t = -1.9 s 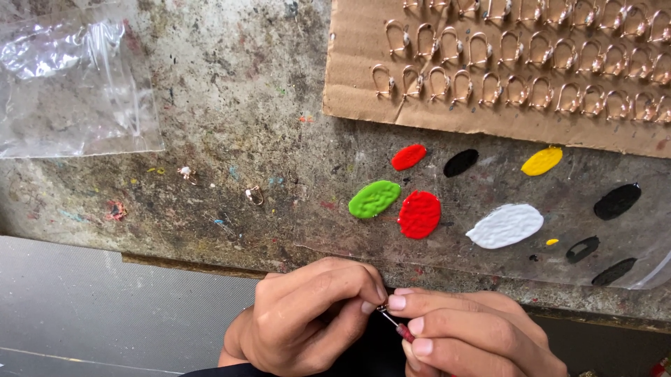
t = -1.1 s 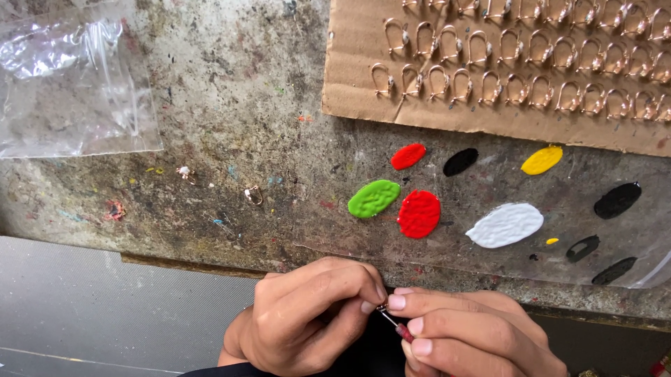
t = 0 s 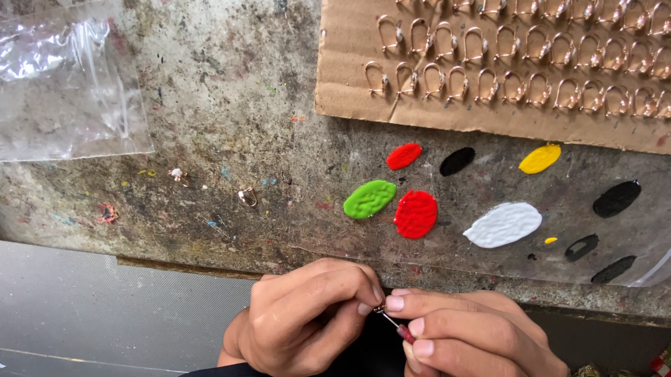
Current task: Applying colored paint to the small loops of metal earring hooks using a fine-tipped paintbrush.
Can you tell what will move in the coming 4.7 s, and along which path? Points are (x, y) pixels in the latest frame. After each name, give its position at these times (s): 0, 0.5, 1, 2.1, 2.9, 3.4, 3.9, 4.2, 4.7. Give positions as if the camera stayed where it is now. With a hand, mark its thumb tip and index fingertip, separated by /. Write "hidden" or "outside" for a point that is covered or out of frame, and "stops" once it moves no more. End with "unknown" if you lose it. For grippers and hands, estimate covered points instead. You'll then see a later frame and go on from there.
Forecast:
red fine-tipped paintbrush: (432, 356) (433, 355) (452, 370) outside outside outside outside outside outside
small metal earring hook: (380, 309) (379, 309) (380, 311) (389, 321) (387, 306) (377, 302) (370, 296) (375, 298) (379, 300)
left hand: (359, 295)/(370, 297) (360, 296)/(372, 297) (363, 301)/(368, 299) (376, 310)/(371, 315) (381, 287)/(380, 303) (370, 291)/(367, 296) (364, 286)/(360, 294) (367, 287)/(365, 295) (372, 285)/(373, 295)
right hand: (405, 358)/(414, 345) (404, 350)/(418, 346) (418, 348)/(431, 357) outside outside outside outside outside outside

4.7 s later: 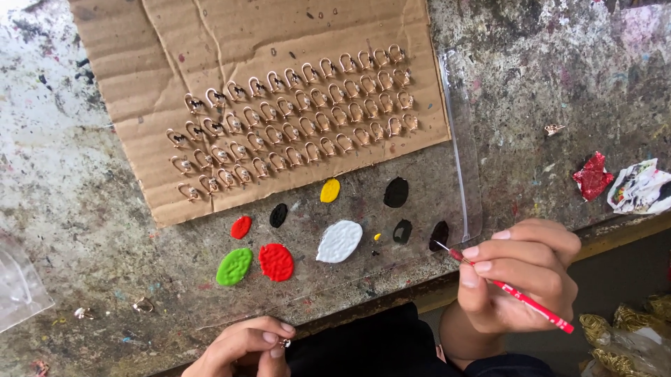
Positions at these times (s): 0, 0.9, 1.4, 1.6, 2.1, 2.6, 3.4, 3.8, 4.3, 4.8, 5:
red fine-tipped paintbrush: (505, 287) outside outside stops
small metal earring hook: (285, 342) (265, 357) (262, 356) stops
left hand: (279, 333)/(275, 341) (252, 357)/(250, 353) (251, 355)/(247, 351) stops
right hand: (471, 264)/(483, 268) (278, 372)/(294, 369) (284, 371)/(294, 365) (285, 373)/(296, 365) (287, 371)/(298, 364) stops

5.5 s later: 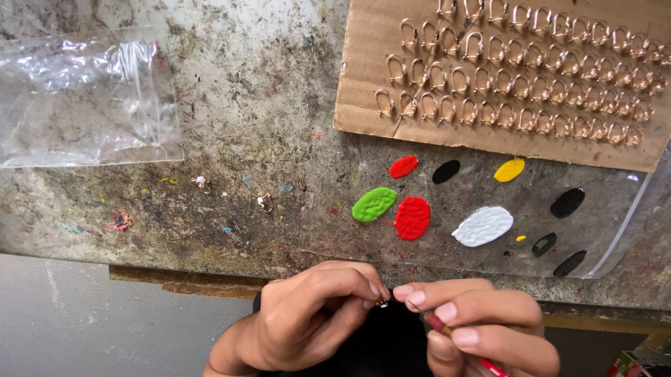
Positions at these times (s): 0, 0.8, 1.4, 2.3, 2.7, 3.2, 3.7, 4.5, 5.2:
red fine-tipped paintbrush: (474, 354) outside outside outside (489, 376) (460, 358) (453, 355) stops
small metal earring hook: (383, 303) (377, 304) (335, 299) (390, 301) stops
left hand: (365, 298)/(371, 290) (367, 289)/(373, 300) (330, 294)/(323, 294) (382, 289)/(377, 296) (379, 294)/(377, 295) (376, 295)/(374, 292) stops
right hand: (440, 337)/(468, 339) (657, 311)/(669, 324) (664, 319)/(658, 323) (634, 367)/(650, 372) (442, 352)/(444, 347) (410, 328)/(423, 333) (412, 332)/(422, 330) stops

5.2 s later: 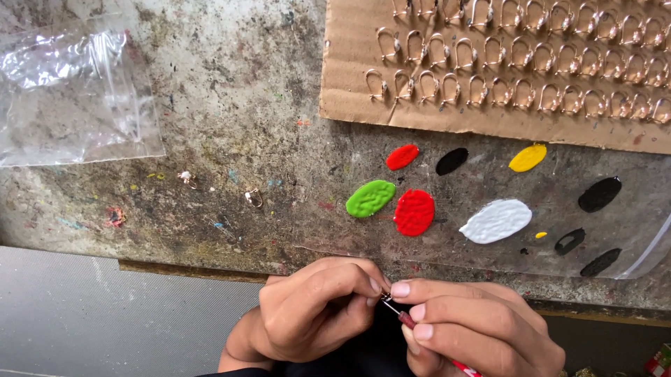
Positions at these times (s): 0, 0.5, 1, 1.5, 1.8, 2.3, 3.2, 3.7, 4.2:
red fine-tipped paintbrush: (449, 357) (449, 355) (449, 354) (456, 356) (469, 357) (495, 368) outside outside outside
small metal earring hook: (386, 296) (386, 296) (385, 297) (387, 297) (387, 299) (386, 307) (385, 322) (388, 336) (394, 329)
left hand: (371, 294)/(370, 286) (371, 295)/(372, 286) (370, 295)/(372, 286) (370, 295)/(371, 287) (370, 296)/(370, 287) (372, 298)/(373, 294) (381, 326)/(377, 322) (384, 333)/(380, 327) (376, 321)/(381, 320)
right hand: (411, 333)/(420, 333) (411, 331)/(420, 332) (411, 330)/(421, 333) (417, 330)/(432, 337) (432, 336)/(451, 340) (452, 338)/(477, 346) (440, 353)/(451, 352) (444, 362)/(454, 359) (457, 373)/(456, 365)

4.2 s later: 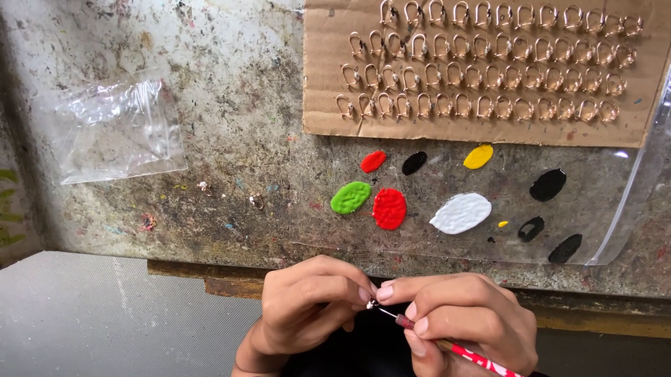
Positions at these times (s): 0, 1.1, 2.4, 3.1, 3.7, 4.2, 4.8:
red fine-tipped paintbrush: (459, 350) (441, 340) (427, 335) stops
right hand: (416, 329)/(419, 326) (406, 324)/(410, 326) (393, 324)/(398, 324) stops

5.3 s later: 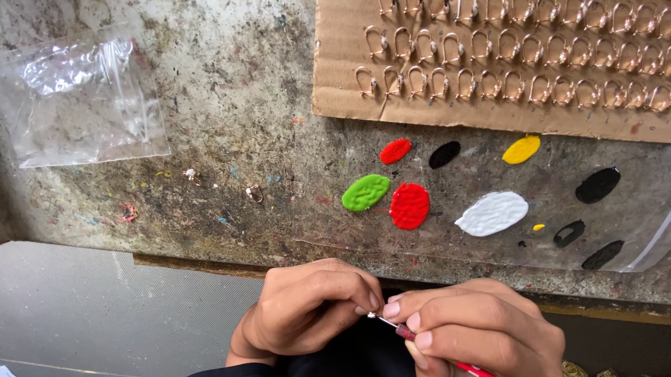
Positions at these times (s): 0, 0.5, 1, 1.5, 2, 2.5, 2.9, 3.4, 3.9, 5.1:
red fine-tipped paintbrush: (451, 359) (451, 358) (456, 364) (465, 371) (458, 367) (457, 366) (457, 367) (461, 367) (474, 359) outside
small metal earring hook: (373, 313) (374, 313) (376, 316) (379, 314) (379, 312) (379, 311) (379, 312) (380, 311) (385, 321) (393, 353)
left hand: (364, 303)/(369, 304) (366, 303)/(371, 303) (369, 305)/(369, 305) (367, 315)/(364, 311) (364, 315)/(363, 309) (364, 314)/(361, 307) (366, 313)/(363, 308) (368, 308)/(364, 308) (375, 323)/(375, 319) (389, 337)/(369, 327)
right hand: (413, 348)/(419, 345) (413, 347)/(419, 344) (413, 339)/(428, 352) (424, 347)/(437, 350) (419, 343)/(425, 350) (419, 344)/(424, 349) (420, 346)/(426, 349) (422, 346)/(435, 351) (431, 322)/(413, 315) (411, 345)/(389, 334)

